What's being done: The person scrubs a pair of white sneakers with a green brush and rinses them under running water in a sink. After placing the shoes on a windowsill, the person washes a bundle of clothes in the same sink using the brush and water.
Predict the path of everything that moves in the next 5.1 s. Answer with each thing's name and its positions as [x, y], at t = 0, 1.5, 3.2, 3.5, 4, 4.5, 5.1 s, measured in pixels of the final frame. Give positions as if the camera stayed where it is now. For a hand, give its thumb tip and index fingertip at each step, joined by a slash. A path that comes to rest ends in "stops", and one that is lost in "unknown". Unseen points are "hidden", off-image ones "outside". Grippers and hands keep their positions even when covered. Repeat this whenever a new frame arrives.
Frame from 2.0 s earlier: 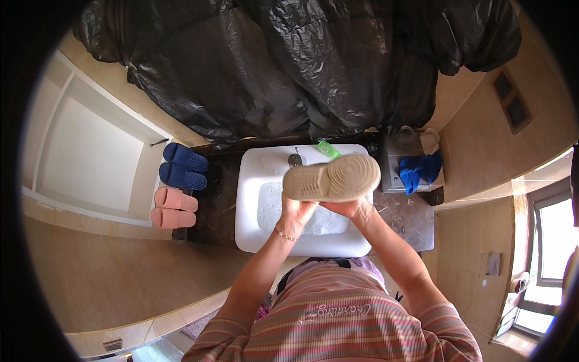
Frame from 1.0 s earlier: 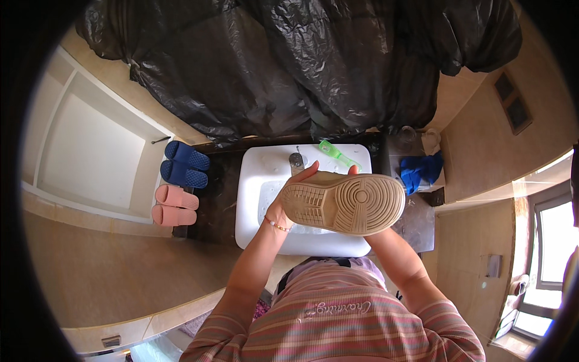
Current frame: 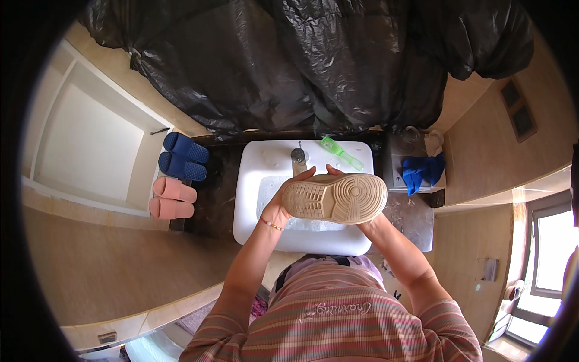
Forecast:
white sneaker with maroon trim: [335, 198] [336, 191] [318, 172] [329, 173] [308, 181] [302, 182] [304, 186]
left hand: [305, 171]/[315, 173] [299, 179]/[312, 180] [283, 187]/[295, 181] [292, 183]/[316, 184] [295, 175]/[308, 175] [291, 171]/[300, 170] [296, 174]/[301, 174]
right hand: [343, 174]/[332, 167] [341, 173]/[328, 170] [335, 172]/[320, 171] [339, 163]/[331, 164] [302, 185]/[326, 171] [308, 177]/[319, 186] [306, 182]/[316, 192]

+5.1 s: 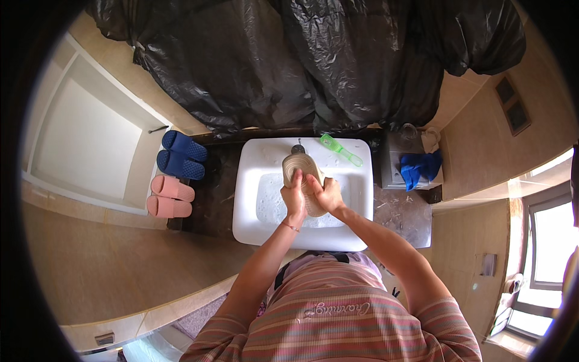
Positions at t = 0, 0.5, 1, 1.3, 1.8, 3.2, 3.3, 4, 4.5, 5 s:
white sneaker with maroon trim: [305, 182] [303, 185] [304, 184] [312, 181] [310, 191] [424, 287] [432, 295] [468, 273] [483, 259] [516, 259]
left hand: [297, 170]/[301, 170] [286, 173]/[301, 169] [284, 174]/[302, 167] [287, 172]/[302, 166] [290, 186]/[296, 180] [414, 258]/[425, 264] [427, 260]/[437, 265] [477, 256]/[475, 247] [484, 243]/[481, 232] [483, 246]/[482, 240]
right hand: [308, 177]/[317, 187] [324, 169]/[309, 183] [330, 171]/[318, 174] [337, 165]/[317, 168] [336, 176]/[329, 181] [410, 305]/[433, 301] [416, 315]/[438, 312] [468, 285]/[458, 285] [487, 265]/[483, 261] [518, 258]/[516, 260]

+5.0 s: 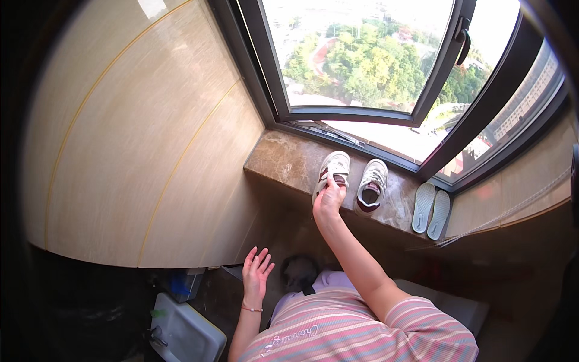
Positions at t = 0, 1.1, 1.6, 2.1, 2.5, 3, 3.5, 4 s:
white sneaker with maroon trim: [332, 176] [337, 174] [337, 174] [338, 175] [339, 179] [318, 184] [324, 178] [330, 172]
white sneaker with maroon trim: [372, 185] [372, 185] [372, 185] [372, 182] [367, 175] [346, 180] [350, 182] [353, 182]
left hand: [256, 258]/[256, 248] [271, 243]/[273, 236] [271, 247]/[272, 240] [267, 245]/[269, 239] [267, 252]/[269, 245] [269, 245]/[271, 239] [318, 209]/[299, 195] [329, 193]/[314, 180]
right hand: [329, 174]/[337, 170] [361, 190]/[360, 192] [354, 181]/[334, 189] [361, 178]/[348, 183] [359, 181]/[349, 186] [325, 176]/[331, 175] [344, 177]/[349, 167] [345, 173]/[349, 167]

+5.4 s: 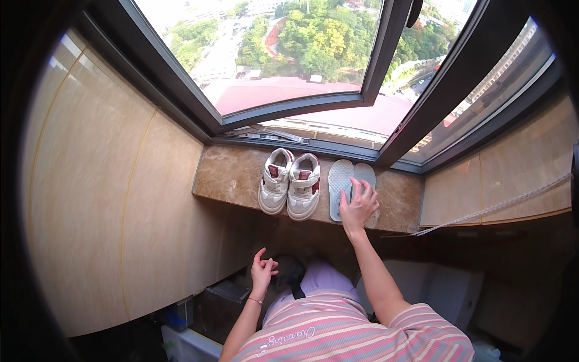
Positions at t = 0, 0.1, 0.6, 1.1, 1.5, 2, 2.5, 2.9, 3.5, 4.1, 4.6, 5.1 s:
bundle of pink and grey clothes: hidden hidden hidden [284, 273] [284, 273] [284, 273] [284, 273] [286, 272] [287, 288] [262, 350] outside outside
left hand: [270, 260]/[264, 249] [269, 263]/[264, 253] [266, 279]/[264, 274] [272, 313]/[268, 311] [272, 340]/[270, 337] [285, 335]/[286, 334] [291, 284]/[276, 274] [285, 271]/[274, 267] [291, 302]/[286, 298] outside/[269, 361] outside outside
right hand: [343, 192]/[353, 182] [342, 197]/[349, 187] [341, 202]/[348, 199] [274, 259]/[284, 260] [291, 302]/[294, 299] [303, 315]/[308, 311] [298, 269]/[306, 264] [296, 265]/[301, 267] [294, 298]/[300, 292] [280, 356]/[280, 349] outside outside

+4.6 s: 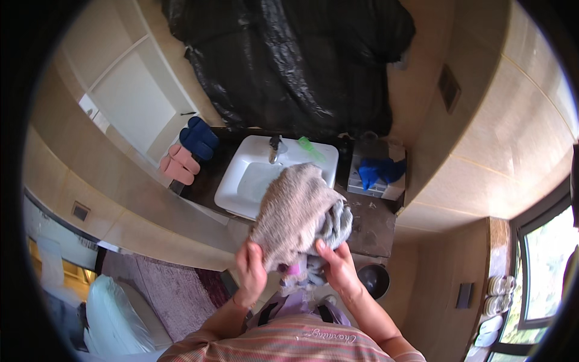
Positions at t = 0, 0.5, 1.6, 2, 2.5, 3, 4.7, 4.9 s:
bundle of pink and grey clothes: [300, 222] [259, 192] [269, 188] [271, 192] [276, 197] [271, 188] [267, 184] [265, 181]
left hand: [249, 242]/[260, 251] [217, 167]/[228, 172] [262, 211]/[273, 195] [270, 210]/[279, 196] [276, 204]/[281, 196] [271, 188]/[270, 187] [238, 179]/[249, 185] [234, 176]/[247, 183]
right hand: [318, 243]/[316, 231] [305, 168]/[304, 165] [287, 207]/[291, 192] [280, 206]/[287, 194] [289, 205]/[296, 198] [287, 190]/[290, 192] [274, 204]/[276, 201] [265, 208]/[268, 202]

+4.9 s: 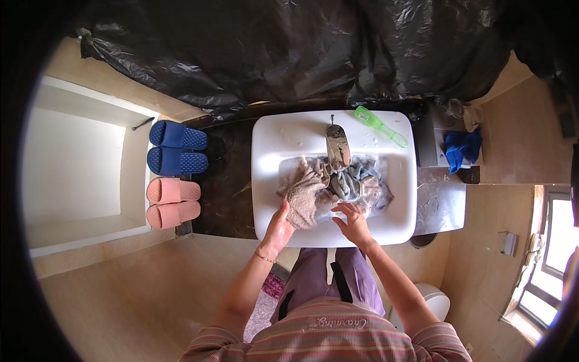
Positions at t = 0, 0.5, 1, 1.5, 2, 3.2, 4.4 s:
left hand: [285, 201]/[301, 197] [302, 203]/[290, 184] [346, 196]/[350, 182] [338, 196]/[337, 177] [320, 183]/[318, 170] [327, 157]/[321, 139] [325, 198]/[331, 178]
right hand: [336, 218]/[337, 209] [362, 183]/[367, 170] [343, 223]/[343, 218] [347, 190]/[351, 182] [356, 177]/[357, 176] [353, 190]/[356, 179] [340, 174]/[343, 169]

